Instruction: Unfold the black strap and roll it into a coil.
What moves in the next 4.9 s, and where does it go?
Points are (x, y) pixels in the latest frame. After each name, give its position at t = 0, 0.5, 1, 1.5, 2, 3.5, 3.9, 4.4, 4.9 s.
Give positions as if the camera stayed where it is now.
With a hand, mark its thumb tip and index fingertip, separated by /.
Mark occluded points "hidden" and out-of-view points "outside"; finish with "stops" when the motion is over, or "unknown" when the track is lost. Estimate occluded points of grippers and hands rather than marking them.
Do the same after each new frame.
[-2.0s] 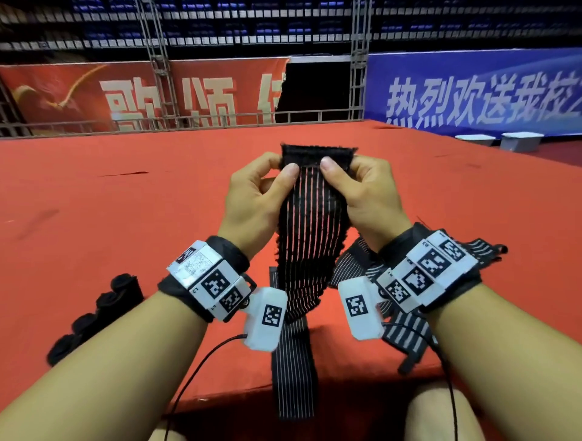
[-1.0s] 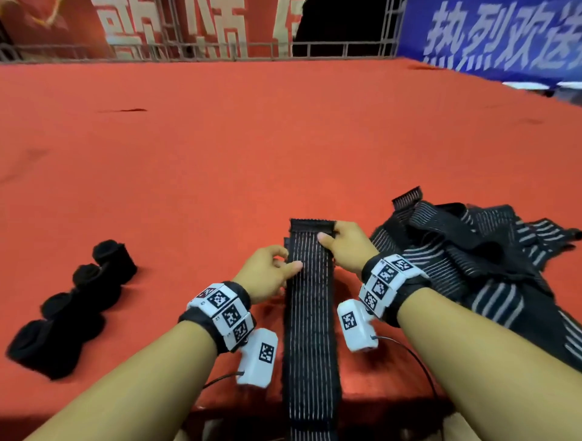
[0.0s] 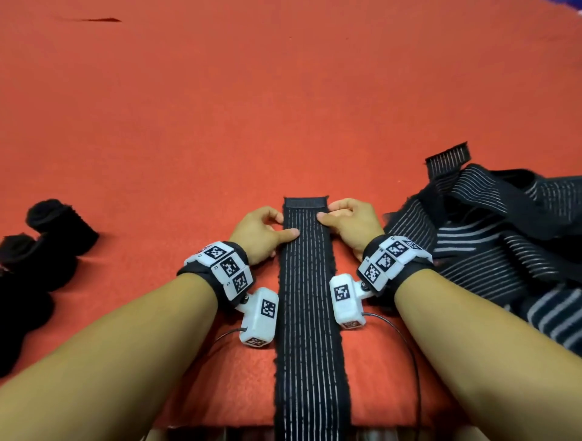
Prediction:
black striped strap: (309, 309) (310, 328) (313, 326) (315, 345) (314, 339) (318, 360) (315, 344) (317, 338) (318, 344)
left hand: (296, 231)/(282, 225) (292, 240)/(277, 236) (296, 296)/(278, 304) (310, 354)/(276, 362) (312, 348)/(287, 331) (288, 303)/(311, 368) (294, 307)/(302, 336) (292, 310)/(306, 323) (298, 315)/(307, 304)
right hand: (315, 218)/(326, 212) (323, 242)/(336, 246) (324, 300)/(341, 308) (313, 369)/(349, 370) (317, 364)/(342, 361) (335, 334)/(341, 332) (330, 333)/(334, 328) (332, 336)/(338, 336) (336, 347)/(348, 361)

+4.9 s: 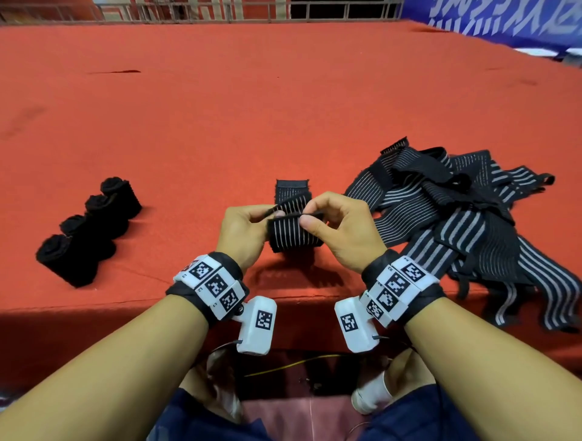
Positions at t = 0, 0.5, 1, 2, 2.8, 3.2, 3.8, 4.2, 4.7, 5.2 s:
left hand: (282, 215)/(287, 209) (291, 221)/(300, 210) (281, 227)/(285, 217) (289, 212)/(297, 206) (292, 238)/(293, 241) (289, 248)/(292, 235) (295, 251)/(297, 243) (294, 246)/(294, 247) (299, 258)/(296, 244) (299, 247)/(298, 243)
right hand: (302, 219)/(306, 217) (308, 209)/(313, 209) (306, 209)/(311, 208) (310, 215)/(308, 198) (302, 239)/(302, 239) (301, 251)/(297, 238) (301, 260)/(297, 245) stops

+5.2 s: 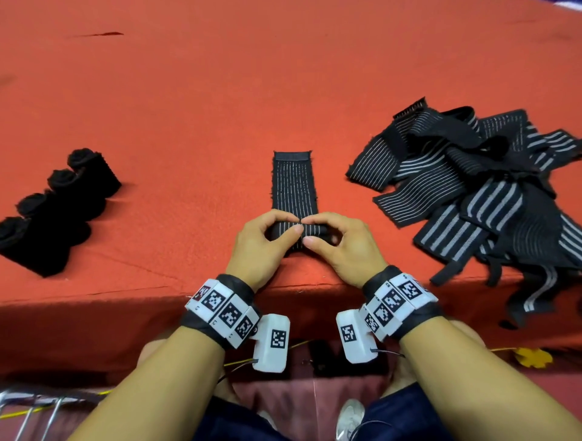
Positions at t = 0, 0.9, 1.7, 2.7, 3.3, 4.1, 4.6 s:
black striped strap: (296, 207) (300, 212) (300, 216) (301, 217) (303, 220) stops
left hand: (301, 228)/(300, 223) (301, 234)/(299, 224) (298, 230)/(298, 226) (298, 231)/(298, 220) (303, 233)/(301, 216) (303, 242)/(302, 217) (305, 241)/(299, 212)

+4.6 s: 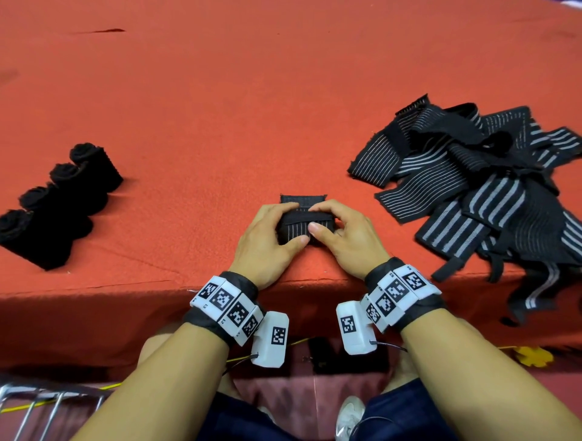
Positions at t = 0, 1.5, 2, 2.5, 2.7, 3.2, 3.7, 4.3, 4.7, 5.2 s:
black striped strap: (305, 220) (304, 232) (307, 225) (304, 228) (285, 206) (128, 232) (36, 259) (65, 238) (78, 225) (119, 161)
left hand: (306, 236)/(300, 207) (314, 246)/(308, 222) (318, 238)/(305, 214) (307, 233)/(299, 235) (293, 219)/(279, 218) (148, 268)/(113, 229) (37, 306)/(13, 256) (81, 280)/(54, 238) (86, 269)/(69, 225) (126, 204)/(129, 166)
right hand: (311, 225)/(309, 214) (319, 206)/(310, 216) (319, 205)/(318, 229) (309, 207)/(319, 233) (310, 207)/(324, 209) (148, 267)/(142, 232) (70, 293)/(44, 246) (75, 281)/(60, 231) (91, 269)/(79, 225) (143, 197)/(121, 162)

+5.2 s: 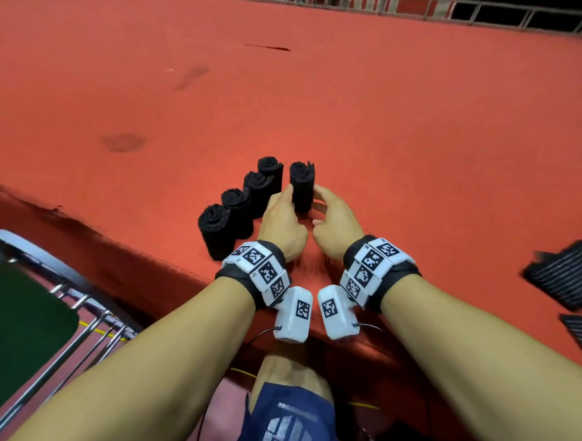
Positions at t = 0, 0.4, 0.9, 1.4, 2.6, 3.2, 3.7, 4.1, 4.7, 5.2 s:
black striped strap: (557, 275) (557, 275) (557, 275) (557, 275) (564, 259) (516, 232) outside outside outside (538, 341)
left hand: (295, 227)/(304, 192) (299, 226)/(300, 194) (325, 224)/(322, 193) (487, 260)/(495, 242) outside (514, 200)/(553, 201) outside outside outside (561, 211)/outside
right hand: (314, 227)/(301, 187) (315, 232)/(304, 192) (335, 234)/(333, 193) (491, 273)/(484, 239) (552, 294)/(563, 268) (556, 259)/outside outside outside outside outside

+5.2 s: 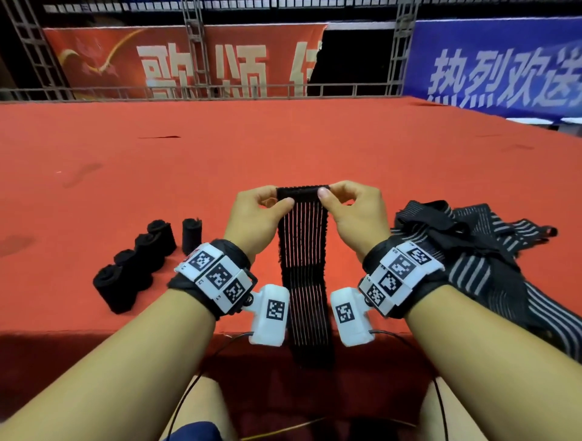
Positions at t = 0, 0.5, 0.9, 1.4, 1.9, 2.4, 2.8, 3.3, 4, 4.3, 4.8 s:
black striped strap: (305, 268) (306, 270) (307, 297) (306, 305) (305, 304) (304, 327) stops
black striped strap: hidden (427, 215) (427, 215) (427, 215) (427, 215) (427, 215) (427, 215) (406, 190) (334, 191) (316, 203) (319, 207)
left hand: (288, 199)/(295, 196) (295, 214)/(302, 214) (298, 243)/(290, 233) (301, 255)/(301, 244) (302, 251)/(302, 245) (418, 220)/(420, 221) (453, 241)/(460, 223) (403, 186)/(399, 178) (343, 161)/(353, 154) (317, 159)/(325, 165) (310, 118)/(321, 122)
right hand: (321, 187)/(319, 198) (319, 212)/(317, 215) (303, 251)/(310, 234) (299, 267)/(305, 252) (307, 261)/(311, 257) (420, 230)/(423, 225) (469, 243)/(470, 233) (408, 212)/(422, 191) (344, 196)/(361, 150) (344, 178)/(343, 158) (351, 126)/(355, 164)

